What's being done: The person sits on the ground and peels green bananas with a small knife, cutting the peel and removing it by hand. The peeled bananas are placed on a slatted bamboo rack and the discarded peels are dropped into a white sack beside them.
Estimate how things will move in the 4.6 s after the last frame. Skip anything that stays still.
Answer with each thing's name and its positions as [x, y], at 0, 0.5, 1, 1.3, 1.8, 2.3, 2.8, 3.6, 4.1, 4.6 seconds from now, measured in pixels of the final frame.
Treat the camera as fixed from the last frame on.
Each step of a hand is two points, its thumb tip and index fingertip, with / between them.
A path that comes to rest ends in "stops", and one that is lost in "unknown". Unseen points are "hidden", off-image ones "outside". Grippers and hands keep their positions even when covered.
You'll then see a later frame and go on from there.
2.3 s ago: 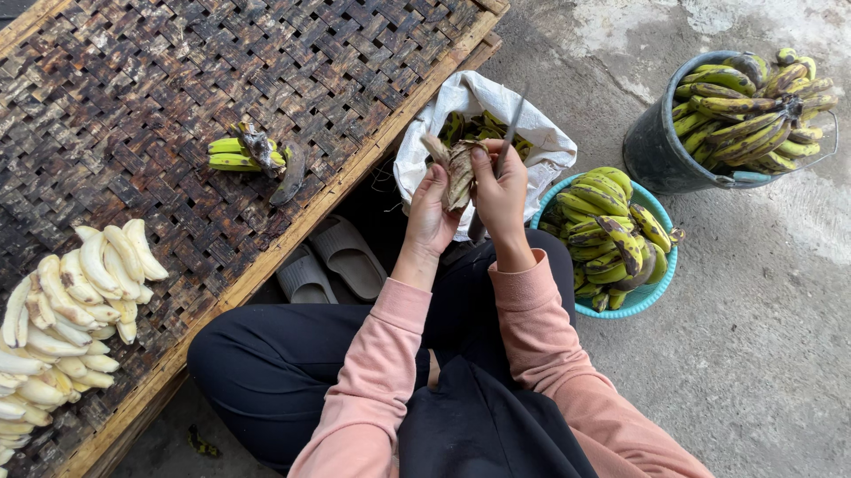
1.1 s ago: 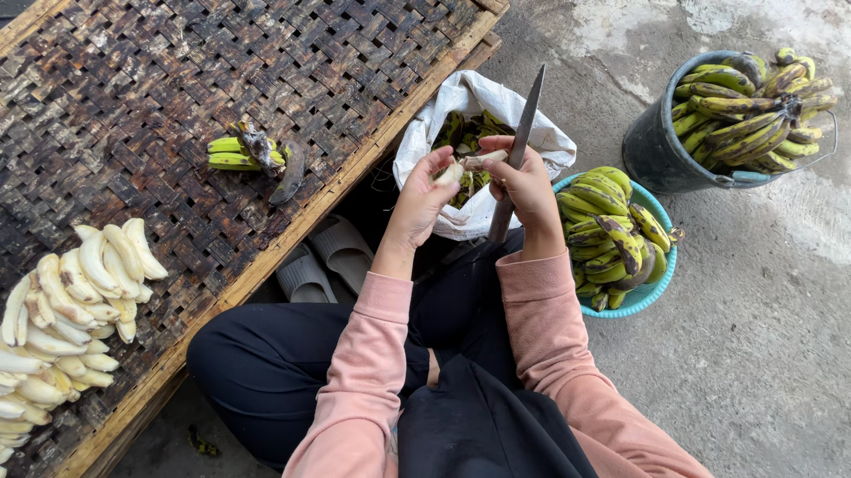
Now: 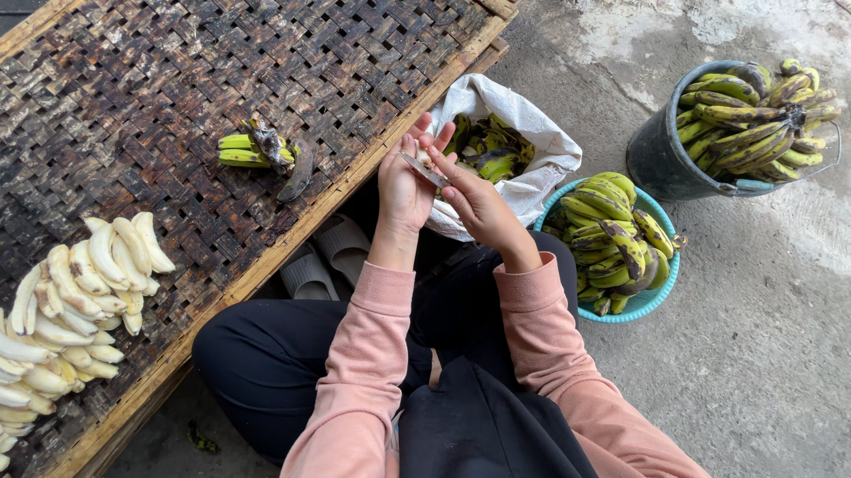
small knife: [436, 178] [447, 178] [461, 155] [474, 145] [468, 153] [460, 153] [488, 166] [518, 145] [465, 161] [465, 161]
small peeled banana: [428, 161] [436, 150] [365, 169] [109, 249] [133, 316] stops
green banana with dark side: [251, 150] [251, 150] [251, 150] [251, 150] [245, 147] [261, 86] [447, 207] [345, 90] [353, 63] [353, 63]
small green banana: hidden hidden hidden hidden hidden hidden hidden [320, 106] [431, 130] [432, 139]
left hand: [407, 133]/[427, 118] [423, 139]/[437, 125] [375, 158]/[375, 151] [135, 258]/[126, 241] [228, 182]/[214, 141] [246, 81]/[248, 59] [455, 246]/[459, 225] [369, 109]/[341, 110] [445, 126]/[444, 118] [449, 143]/[426, 122]
right hand: [441, 193]/[431, 152] [446, 176]/[444, 136] [453, 169]/[473, 119] [466, 156]/[490, 110] [460, 163]/[485, 116] [442, 161]/[457, 124] [467, 182]/[456, 170] [498, 150]/[532, 119] [462, 179]/[483, 125] [463, 177]/[480, 141]

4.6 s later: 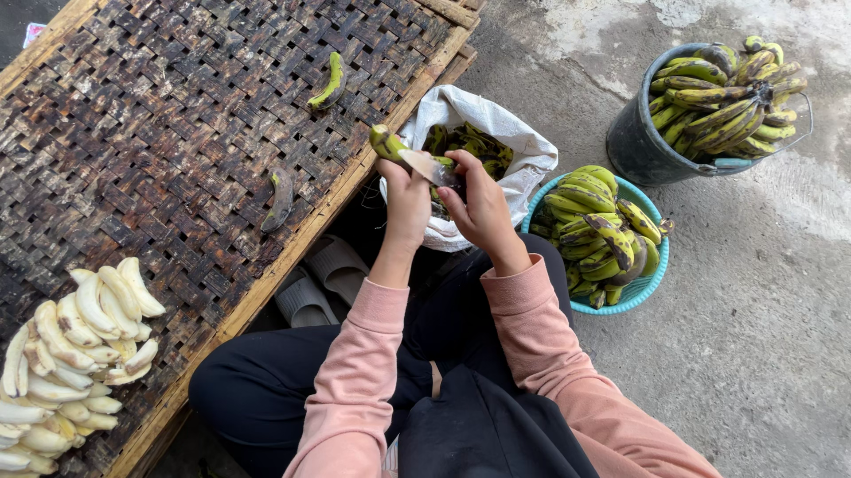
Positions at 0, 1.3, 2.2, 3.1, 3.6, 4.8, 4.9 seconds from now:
small knife: [439, 174] [433, 172] [486, 160] [435, 166] [445, 157] [426, 166] [444, 157]
small green banana: [406, 154] [412, 178] [359, 164] [398, 177] [407, 187] stops
left hand: [423, 156]/[398, 138] [419, 194]/[414, 174] [350, 168]/[351, 149] [398, 186]/[402, 174] [374, 175]/[400, 173] [397, 182]/[397, 174] [389, 177]/[391, 171]
right hand: [439, 189]/[452, 152] [414, 185]/[421, 155] [464, 154]/[459, 156] [435, 169]/[428, 160] [424, 172]/[421, 171] [413, 179]/[418, 161] [419, 174]/[424, 158]

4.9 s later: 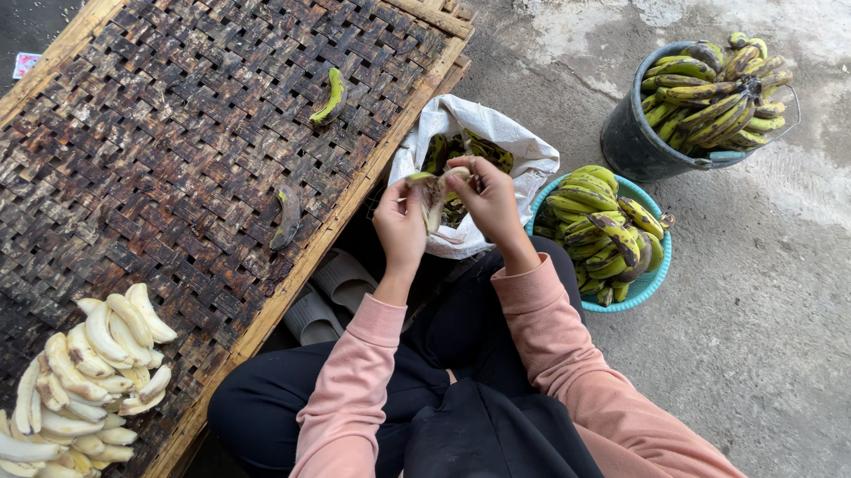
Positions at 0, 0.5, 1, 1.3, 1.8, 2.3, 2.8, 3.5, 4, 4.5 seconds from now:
small knife: [471, 162] [485, 163] [468, 173] [484, 162] [481, 165] [507, 154] [493, 162] [490, 179] [498, 183] [480, 170]
green banana with dark side: [332, 97] [332, 97] [332, 97] [332, 97] [332, 97] [349, 83] [449, 162] [466, 173] [458, 173] [345, 170]
left hand: [415, 185]/[416, 179] [405, 188]/[399, 178] [422, 186]/[424, 179] [430, 181]/[437, 175] [424, 155]/[401, 124] [367, 89]/[359, 90] [455, 175]/[446, 159] [455, 182]/[462, 160] [452, 176]/[441, 157] [356, 169]/[320, 159]
right hand: [447, 180]/[451, 165] [463, 168]/[461, 158] [437, 200]/[450, 169] [457, 183]/[458, 164] [471, 176]/[475, 157] [497, 151]/[502, 131] [498, 172]/[496, 131] [490, 185]/[483, 165] [509, 153]/[478, 173] [476, 170]/[478, 156]

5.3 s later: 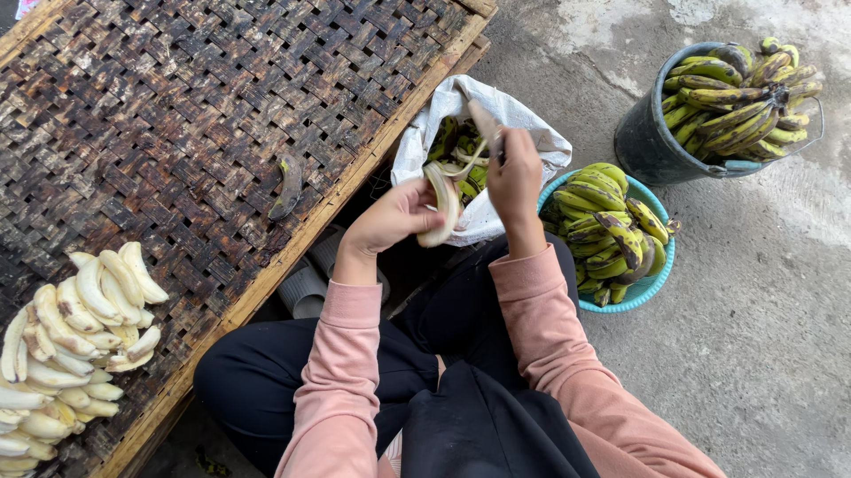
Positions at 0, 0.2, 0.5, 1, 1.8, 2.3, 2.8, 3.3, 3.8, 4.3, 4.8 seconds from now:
small knife: [492, 138] [511, 131] [473, 154] [473, 158] [485, 157] [451, 162] [438, 187] [441, 185] [454, 192] [477, 207] [497, 220]
green banana with dark side: [444, 204] [450, 196] [431, 166] [434, 173] [452, 165] [410, 152] [395, 138] [396, 134] [421, 146] [443, 178] [415, 193]
left hand: [443, 213]/[453, 190] [446, 207]/[461, 186] [427, 168]/[433, 149] [422, 174]/[425, 161] [454, 184]/[430, 152] [374, 125]/[396, 117] [337, 119]/[365, 105] [337, 115]/[368, 102] [370, 119]/[402, 111] [406, 133]/[434, 138] [413, 161]/[430, 141]
right hand: [493, 148]/[497, 138] [498, 136]/[503, 127] [452, 169]/[450, 161] [453, 164]/[450, 173] [448, 173]/[459, 155] [453, 189]/[457, 139] [451, 210]/[438, 161] [456, 206]/[440, 156] [457, 198]/[445, 150] [452, 191]/[444, 144] [439, 196]/[439, 143]

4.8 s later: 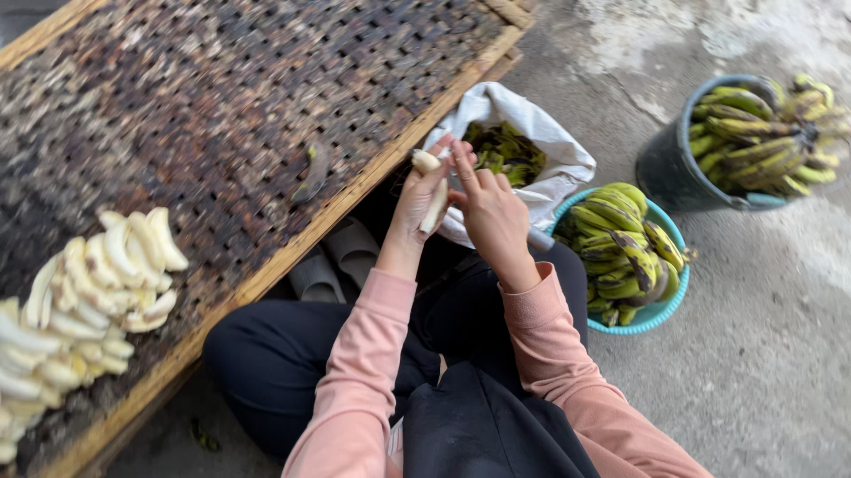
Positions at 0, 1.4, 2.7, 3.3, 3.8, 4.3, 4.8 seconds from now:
small knife: [512, 223] [509, 197] [463, 169] [513, 190] [460, 175] [447, 187] [503, 174]
dark blackened banana: [315, 173] [364, 127] [416, 172] [430, 174] [422, 159] [407, 166] [422, 161]
left hand: [435, 158]/[454, 141] [355, 125]/[364, 116] [433, 172]/[411, 146] [418, 183]/[436, 162] [437, 178]/[442, 166] [438, 195]/[442, 188] [412, 172]/[418, 142]
right hand: [457, 195]/[463, 142] [504, 164]/[519, 126] [461, 187]/[461, 166] [510, 147]/[522, 148] [467, 191]/[459, 151] [455, 202]/[449, 177] [503, 160]/[501, 160]

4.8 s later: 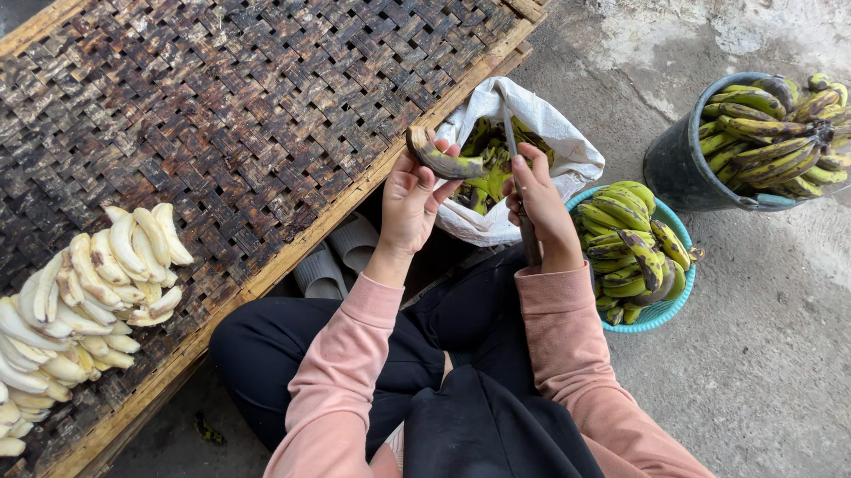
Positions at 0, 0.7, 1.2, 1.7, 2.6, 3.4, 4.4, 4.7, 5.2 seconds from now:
small knife: [517, 173] [465, 214] [475, 199] [512, 204] [548, 208] [518, 173] [559, 230] [659, 249] [599, 223]
dark blackened banana: [440, 159] [464, 185] [463, 182] [454, 177] [454, 169] [498, 155] [495, 145] hidden hidden
yellow-green banana: hidden hidden hidden hidden hidden hidden hidden [660, 256] [560, 184]
left hand: [428, 170]/[434, 140] [442, 173]/[463, 182] [441, 177]/[469, 170] [434, 173]/[456, 153] [452, 177]/[459, 158] [504, 164]/[503, 146] [496, 168]/[494, 145] [521, 168]/[536, 144] [561, 211]/[559, 157]
right hand: [518, 159]/[516, 158] [479, 231]/[462, 185] [488, 204]/[472, 175] [501, 187]/[503, 140] [561, 151]/[561, 127] [523, 168]/[511, 145] [582, 169]/[564, 162] [642, 264]/[674, 248] [593, 186]/[600, 162]

